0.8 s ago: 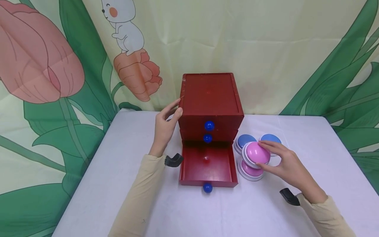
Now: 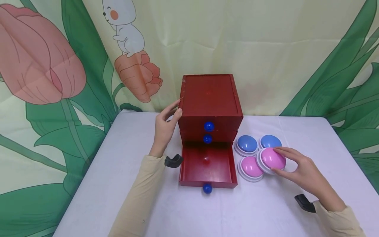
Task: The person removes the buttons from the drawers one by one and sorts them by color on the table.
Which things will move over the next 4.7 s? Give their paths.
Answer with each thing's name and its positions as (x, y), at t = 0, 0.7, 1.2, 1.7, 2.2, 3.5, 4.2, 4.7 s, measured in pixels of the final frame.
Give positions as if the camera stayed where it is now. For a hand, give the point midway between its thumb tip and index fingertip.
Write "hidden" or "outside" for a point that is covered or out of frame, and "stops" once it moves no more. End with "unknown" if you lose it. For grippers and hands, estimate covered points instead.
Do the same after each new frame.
pink button with white base: (271, 160) (278, 165) stops
right hand: (275, 161) (282, 165) (283, 167) (282, 169) (282, 169) (268, 167) (248, 174) (236, 180)

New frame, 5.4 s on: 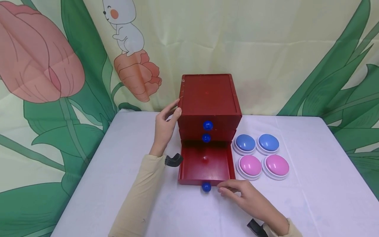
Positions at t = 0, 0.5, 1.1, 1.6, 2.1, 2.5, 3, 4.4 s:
red drawer with blue knob: (207, 166) (207, 166) (207, 166) (206, 166) (206, 165) (206, 164) (206, 162) (206, 158)
right hand: (220, 192) (214, 194) (210, 193) (208, 193) (208, 192) (208, 191) (208, 188) (208, 180)

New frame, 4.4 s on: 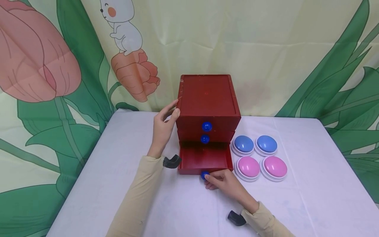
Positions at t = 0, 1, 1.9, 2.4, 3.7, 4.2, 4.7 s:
red drawer with blue knob: (205, 159) (205, 155) (205, 152) (205, 149) stops
right hand: (207, 181) (206, 173) (206, 165) (206, 159) (206, 153) (206, 152) (216, 152)

